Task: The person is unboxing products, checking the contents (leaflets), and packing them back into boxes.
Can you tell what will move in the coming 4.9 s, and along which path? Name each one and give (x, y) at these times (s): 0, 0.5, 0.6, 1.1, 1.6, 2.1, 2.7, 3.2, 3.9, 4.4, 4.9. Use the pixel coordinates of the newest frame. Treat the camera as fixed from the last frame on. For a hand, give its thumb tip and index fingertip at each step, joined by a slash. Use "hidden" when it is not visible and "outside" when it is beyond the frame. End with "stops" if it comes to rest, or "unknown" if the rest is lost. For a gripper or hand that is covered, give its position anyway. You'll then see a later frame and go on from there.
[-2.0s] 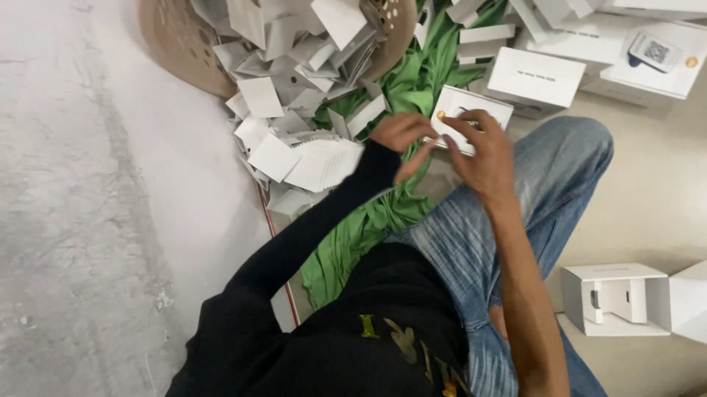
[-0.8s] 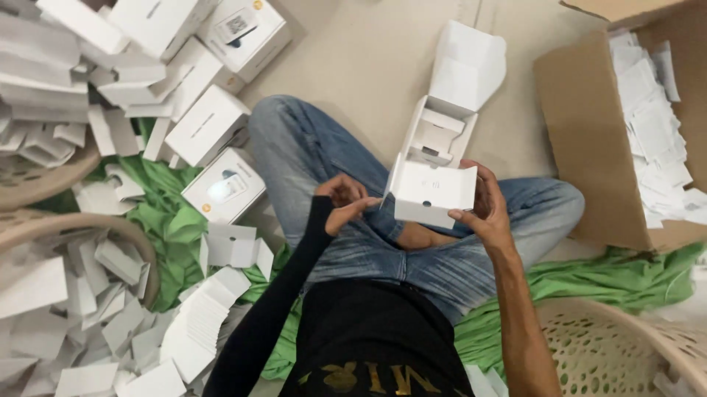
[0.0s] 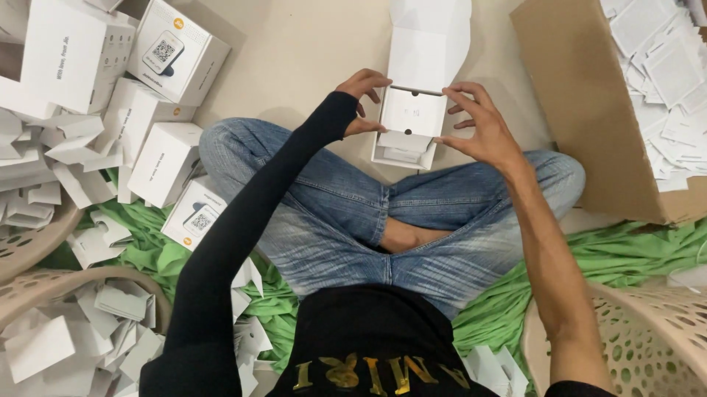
white product box with hinged lid: (407, 132) (416, 116) (414, 111) (424, 118) (407, 142) (392, 151) outside hidden hidden hidden hidden
white product box with hinged lid: (177, 52) (177, 52) (177, 52) (177, 52) (177, 52) (177, 52) (177, 52) (170, 42) (371, 104) (388, 126) (390, 135)
white cardboard cover insert with round hole: (411, 117) (414, 116) (414, 116) (411, 134) hidden hidden hidden hidden hidden hidden hidden
left hand: (385, 136)/(391, 83) (412, 47)/(385, 1) (401, 69)/(390, 17) (393, 104)/(380, 63) (380, 149)/(382, 87) (328, 132)/(382, 119) (395, 93)/(398, 31) (193, 88)/(134, 36) (341, 120)/(308, 106) (381, 155)/(383, 145) (407, 87)/(407, 54)
right hand: (436, 146)/(442, 91) (459, 45)/(490, 4) (455, 65)/(487, 19) (450, 115)/(453, 75) (436, 160)/(449, 98) (471, 134)/(443, 96) (394, 106)/(395, 63) (176, 57)/outside (394, 98)/(406, 73) (413, 138)/(430, 107) (426, 134)/(435, 111)

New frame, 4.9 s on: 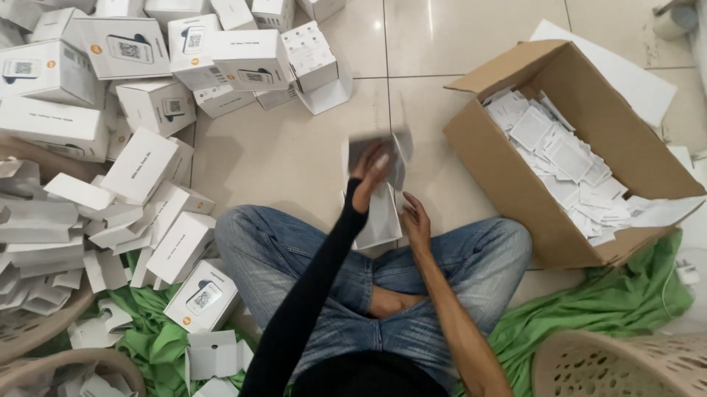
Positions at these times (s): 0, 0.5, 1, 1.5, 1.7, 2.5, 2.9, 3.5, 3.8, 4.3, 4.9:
bunch of printed leaflets: hidden hidden hidden (544, 95) (542, 102) (541, 71) (534, 64) (533, 85) (531, 87) (532, 95) (363, 210)
folded white printed leaflet: hidden hidden hidden hidden (572, 155) (561, 176) (539, 195) (539, 195) (539, 195) (539, 195) hidden
left hand: (380, 169)/(379, 152) (385, 196)/(385, 154) (519, 126)/(553, 88) (536, 102)/(539, 94) (533, 107)/(534, 97) (540, 68)/(539, 68) (524, 58)/(524, 55) (531, 71)/(531, 67) (529, 75)/(529, 73) (532, 79)/(533, 79) (362, 209)/(357, 192)
right hand: (402, 211)/(407, 194) (462, 191)/(458, 180) (553, 131)/(555, 122) (566, 149)/(589, 118) (570, 154)/(591, 129) (568, 153)/(565, 147) (555, 114)/(556, 104) (560, 106)/(558, 101) (563, 114)/(561, 99) (564, 108)/(571, 98) (400, 205)/(401, 183)

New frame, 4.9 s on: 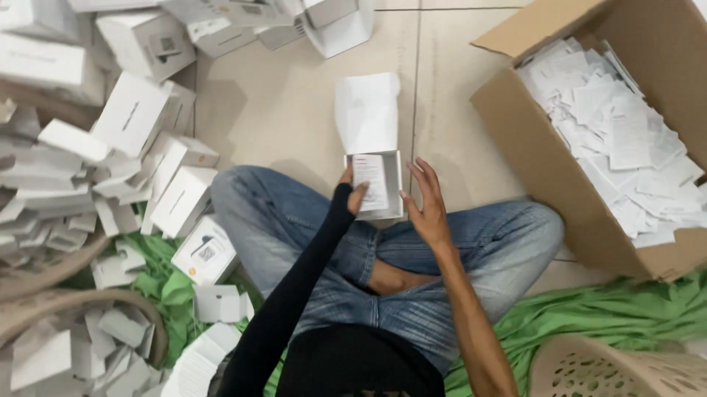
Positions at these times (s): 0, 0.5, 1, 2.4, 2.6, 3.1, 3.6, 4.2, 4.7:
white cardboard cover insert with round hole: (221, 303) (221, 303) (221, 303) (221, 303) (221, 303) (200, 309) (339, 268) (380, 184) (384, 178)
folded white cardboard tray insert: hidden hidden (114, 240) (376, 190) (358, 199) (369, 198) stops
left hand: (368, 182)/(364, 161) (215, 256)/(191, 234) (134, 261)/(108, 247) (355, 179)/(359, 165) (330, 236)/(324, 223) (161, 327)/(156, 316) (287, 285)/(291, 243) (350, 204)/(345, 160) (361, 175)/(329, 140)
right hand: (405, 190)/(408, 164) (235, 222)/(222, 211) (154, 306)/(144, 296) (380, 182)/(381, 171) (329, 193)/(331, 191) (177, 329)/(163, 327) (308, 314)/(291, 294) (404, 197)/(395, 155) (389, 172)/(403, 134)

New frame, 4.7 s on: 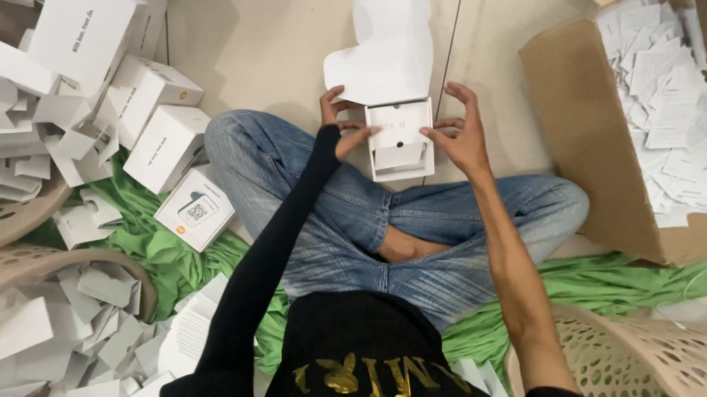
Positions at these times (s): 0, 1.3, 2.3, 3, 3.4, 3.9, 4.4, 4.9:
white product box with hinged lid: (400, 139) (404, 124) (408, 132) (414, 137) (421, 174) (411, 138) (421, 131) outside
left hand: (380, 132)/(344, 83) (385, 124)/(372, 71) (404, 136)/(380, 83) (402, 152)/(388, 91) (361, 154)/(372, 110) (396, 110)/(377, 72) (387, 170)/(382, 139) (419, 85)/(426, 24)
right hand: (418, 133)/(439, 86) (422, 125)/(430, 89) (431, 157)/(438, 98) (436, 159)/(441, 102) (451, 159)/(440, 123) (437, 131)/(452, 98) (430, 178)/(450, 141) (417, 104)/(435, 60)

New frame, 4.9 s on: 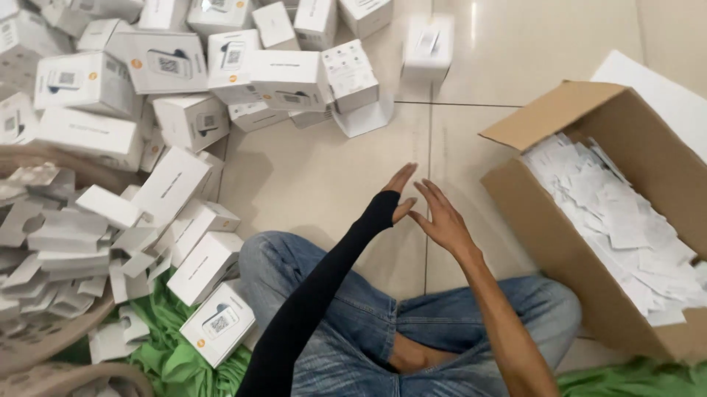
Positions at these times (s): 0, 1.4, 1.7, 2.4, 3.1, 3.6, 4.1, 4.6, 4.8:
white product box with hinged lid: (289, 79) (409, 247) (410, 258) stops
bunch of leaflets with QR code: hidden hidden hidden hidden (577, 120) (579, 126) (589, 109) (493, 201) (435, 244)
left hand: (410, 201)/(409, 161) (388, 210)/(385, 186) (373, 262)/(358, 242) (586, 161)/(633, 143) (590, 118)/(580, 104) (588, 114)/(582, 117) (595, 114)/(579, 96) (491, 202)/(483, 192) (430, 244)/(424, 235)
right hand: (411, 214)/(420, 183) (425, 279)/(422, 265) (387, 233)/(375, 206) (569, 172)/(588, 158) (570, 153)/(582, 135) (585, 162)/(595, 151) (588, 154)/(590, 137) (530, 204)/(534, 192) (458, 247)/(472, 222)

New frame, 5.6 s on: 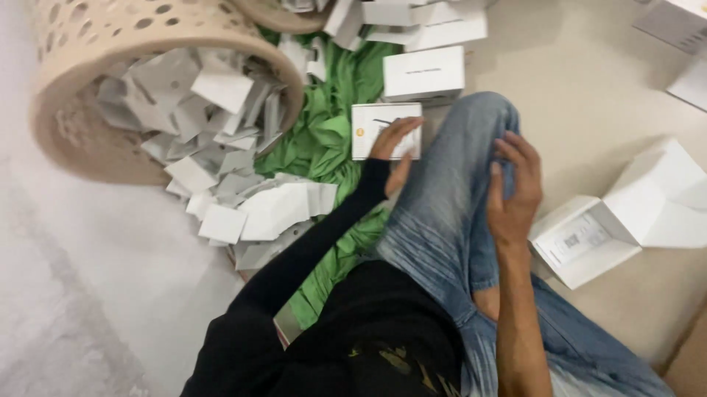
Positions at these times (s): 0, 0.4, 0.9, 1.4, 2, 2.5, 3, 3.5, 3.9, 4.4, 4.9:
white cardboard cover insert with round hole: hidden hidden hidden hidden hidden hidden hidden hidden (303, 140) (547, 297) (634, 261)
folded white cardboard tray insert: hidden hidden hidden (341, 2) (564, 272) (586, 250) (580, 239) (580, 239) (580, 239) (580, 239) hidden
fanned stack of white cards: (282, 207) (289, 213) (305, 230) (310, 238) stops
left hand: (411, 153)/(422, 126) (288, 171)/(287, 155) (306, 179)/(297, 170) (349, 37)/(345, 16) (542, 242)/(569, 231) (600, 227)/(614, 225) (424, 155)/(433, 143) (226, 103)/(169, 74) (280, 127)/(273, 105) (524, 268)/(569, 242) (592, 247)/(644, 217)
right hand: (494, 166)/(497, 144) (307, 219)/(292, 174) (324, 233)/(312, 192) (369, 153)/(364, 131) (587, 285)/(609, 258) (628, 262)/(634, 259) (524, 165)/(523, 163) (272, 113)/(250, 77) (318, 167)/(333, 92) (563, 330)/(597, 282) (642, 300)/(690, 263)

